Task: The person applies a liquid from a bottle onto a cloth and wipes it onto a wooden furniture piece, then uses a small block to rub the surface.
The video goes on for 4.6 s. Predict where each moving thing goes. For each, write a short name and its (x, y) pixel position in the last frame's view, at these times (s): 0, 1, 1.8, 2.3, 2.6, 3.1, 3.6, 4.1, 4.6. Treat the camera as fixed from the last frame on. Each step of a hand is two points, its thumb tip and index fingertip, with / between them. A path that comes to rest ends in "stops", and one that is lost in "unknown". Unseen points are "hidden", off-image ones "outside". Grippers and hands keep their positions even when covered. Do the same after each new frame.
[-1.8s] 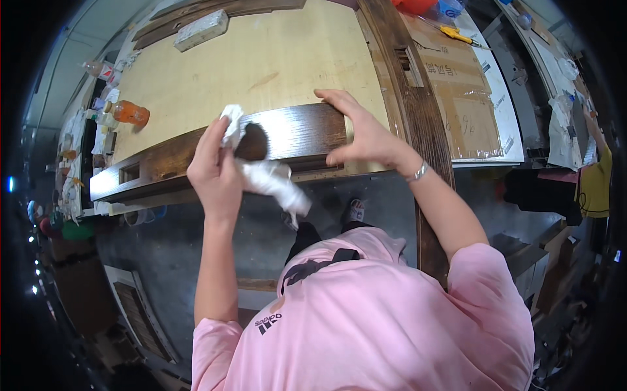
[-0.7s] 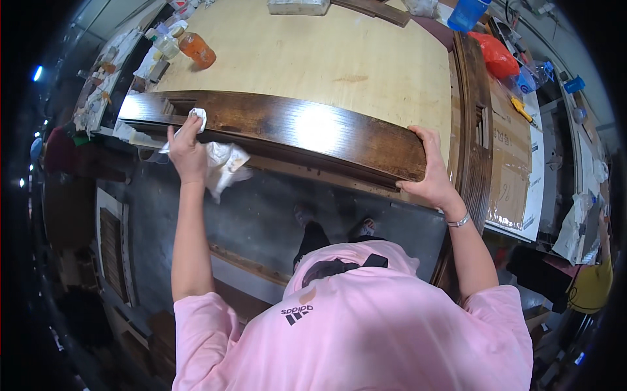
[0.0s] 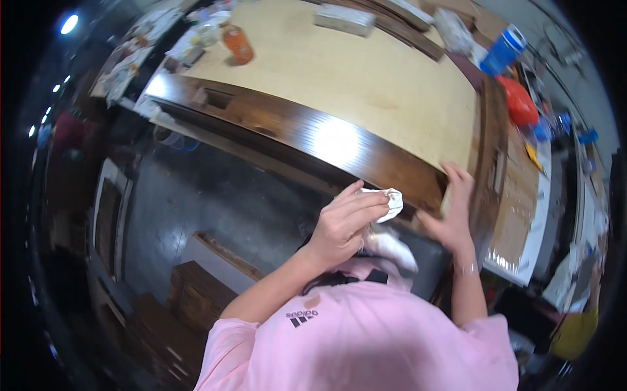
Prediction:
white cloth rag: (386, 230) (322, 136) (313, 138) (341, 127) (359, 148) (361, 147) (359, 147) (360, 148) (372, 145)
small gray sanding block: hidden hidden (142, 101) (200, 121) (216, 123) (213, 123) (271, 151) (247, 134) (159, 113)
left hand: (363, 213)/(380, 204) (165, 106)/(166, 104) (143, 106)/(137, 103) (187, 129)/(189, 126) (215, 131)/(208, 125) (213, 133)/(208, 118) (258, 160)/(257, 145) (239, 151)/(239, 135) (163, 118)/(158, 110)
right hand: (419, 214)/(444, 165) (334, 124)/(326, 111) (326, 121)/(319, 110) (344, 109)/(334, 88) (348, 142)/(347, 119) (353, 140)/(348, 118) (354, 139)/(348, 118) (352, 138)/(348, 119) (373, 137)/(367, 113)

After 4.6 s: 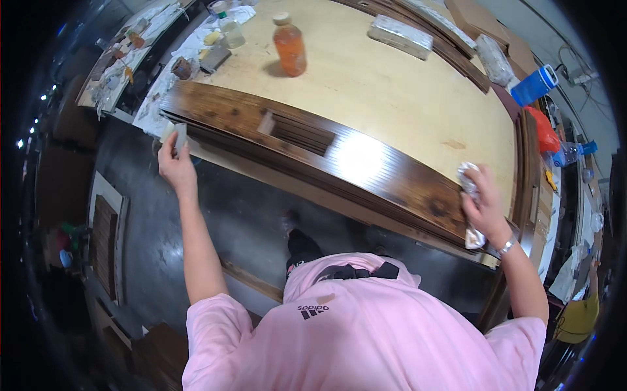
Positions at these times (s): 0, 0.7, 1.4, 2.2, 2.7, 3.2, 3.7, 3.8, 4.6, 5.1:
white cloth rag: (471, 203) (330, 150) (322, 163) (449, 198) (487, 233) (491, 237) (487, 242) (504, 239) (244, 119) (274, 159)
small gray sanding block: (179, 137) (169, 99) hidden hidden hidden hidden hidden hidden hidden hidden
left hand: (186, 145)/(178, 133) (168, 101)/(167, 101) (224, 85)/(221, 88) (218, 83)/(214, 87) (215, 81)/(216, 81) (214, 80)/(216, 79) (212, 82)/(214, 81) (212, 81)/(213, 81) (250, 121)/(254, 94) (251, 147)/(252, 136)
right hand: (469, 194)/(470, 172) (339, 145)/(333, 105) (281, 167)/(282, 153) (487, 195)/(498, 180) (494, 221)/(503, 215) (485, 220)/(491, 216) (510, 230)/(516, 223) (520, 236)/(523, 234) (366, 202)/(396, 142) (372, 202)/(392, 151)

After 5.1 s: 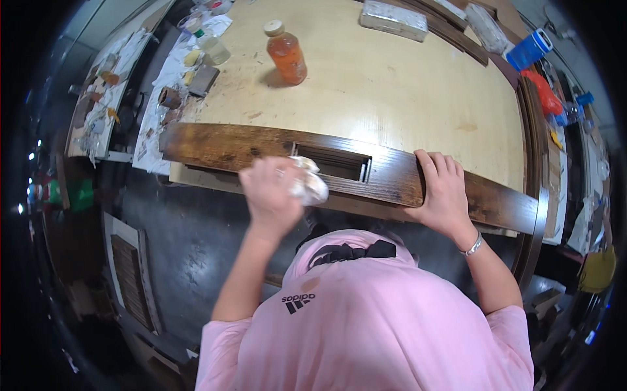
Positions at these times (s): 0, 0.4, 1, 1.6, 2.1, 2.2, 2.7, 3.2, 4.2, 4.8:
white cloth rag: (306, 182) (259, 166) (154, 151) (248, 123) (506, 194) (530, 207) (463, 181) (308, 147) (323, 199) (396, 194)
long dark wooden board with slot: (402, 176) (402, 176) (402, 176) (402, 176) (402, 176) (402, 176) (402, 176) (414, 166) (444, 190) (504, 187)
left hand: (278, 174)/(277, 164) (245, 154)/(247, 145) (159, 140)/(158, 135) (234, 103)/(240, 91) (355, 158)/(357, 135) (355, 159)/(356, 136) (406, 197)/(421, 144) (303, 137)/(308, 106) (340, 179)/(347, 165) (401, 172)/(403, 167)
right hand: (408, 203)/(420, 153) (411, 204)/(425, 152) (410, 203)/(421, 153) (388, 201)/(418, 141) (495, 204)/(503, 193) (523, 214)/(529, 202) (459, 197)/(481, 152) (414, 201)/(448, 164) (441, 212)/(451, 213) (530, 239)/(529, 237)

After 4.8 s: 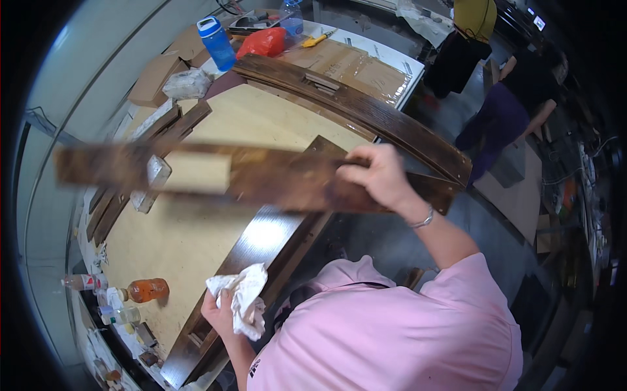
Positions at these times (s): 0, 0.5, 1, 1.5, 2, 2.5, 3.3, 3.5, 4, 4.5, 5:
white cloth rag: (243, 296) (253, 271) (247, 273) (310, 266) (413, 216) (440, 205) (438, 212) (444, 207) (443, 210) (388, 251) (266, 316)
long dark wooden board with slot: (284, 180) (362, 109) (361, 108) (365, 109) (367, 122) (384, 138) (385, 130) (389, 111) (376, 100) (270, 135) (270, 135)
left hand: (226, 287)/(226, 280) (237, 267)/(235, 261) (232, 269)/(230, 264) (291, 254)/(289, 243) (414, 199)/(408, 207) (442, 184)/(414, 189) (439, 189)/(421, 194) (448, 184)/(434, 188) (450, 183)/(432, 187) (373, 239)/(373, 239) (263, 330)/(257, 314)
right hand: (339, 172)/(346, 164) (394, 112)/(399, 118) (393, 112)/(402, 107) (396, 122)/(403, 125) (404, 117)/(401, 131) (446, 135)/(425, 155) (451, 157)/(434, 165) (458, 164)/(441, 172) (445, 158)/(440, 161) (399, 172)/(390, 164) (286, 325)/(249, 311)

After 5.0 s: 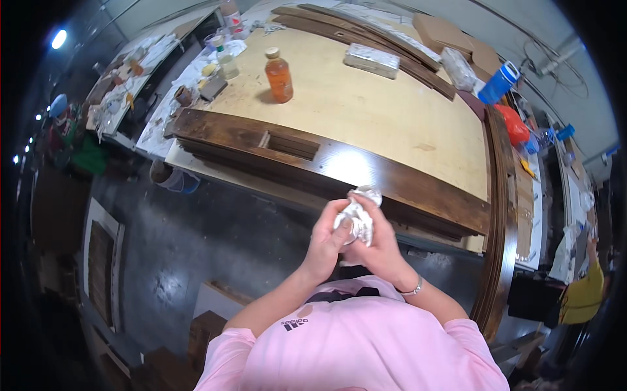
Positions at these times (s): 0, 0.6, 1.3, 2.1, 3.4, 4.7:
white cloth rag: (357, 217) (343, 164) (189, 147) (158, 179) (164, 130) (221, 129)
small gray sanding block: hidden hidden (176, 117) (172, 130) (220, 111) (475, 196)
left hand: (346, 219)/(350, 206) (174, 161)/(178, 161) (171, 127)/(173, 121) (159, 167)/(164, 161) (160, 128)/(165, 114) (218, 119)/(224, 107)
right hand: (352, 239)/(352, 197) (345, 170)/(339, 156) (189, 137)/(191, 125) (181, 129)/(177, 126) (218, 116)/(224, 118) (472, 195)/(475, 198)

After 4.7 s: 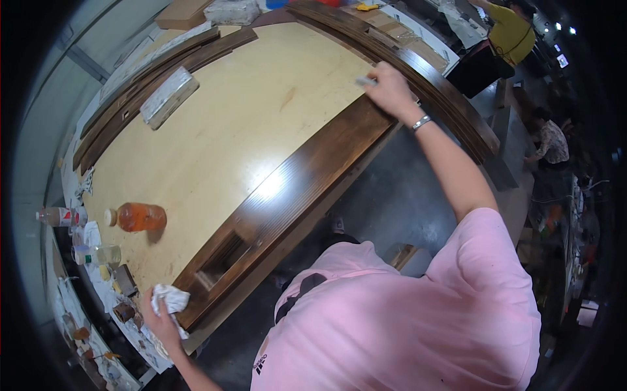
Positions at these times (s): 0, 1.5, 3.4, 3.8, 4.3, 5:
white cloth rag: (170, 303) (160, 296) (177, 278) (189, 169) (211, 181) (240, 197)
small gray sanding block: (366, 82) (400, 125) (193, 327) (343, 289) (382, 307) (326, 135)
left hand: (160, 302)/(150, 290) (155, 285)/(151, 283) (199, 260)/(192, 248) (177, 166)/(196, 143) (306, 179)/(315, 148) (214, 191)/(194, 164)
right hand: (364, 85)/(368, 82) (402, 127)/(403, 118) (203, 336)/(200, 335) (341, 297)/(348, 296) (375, 308)/(381, 310) (334, 143)/(333, 138)

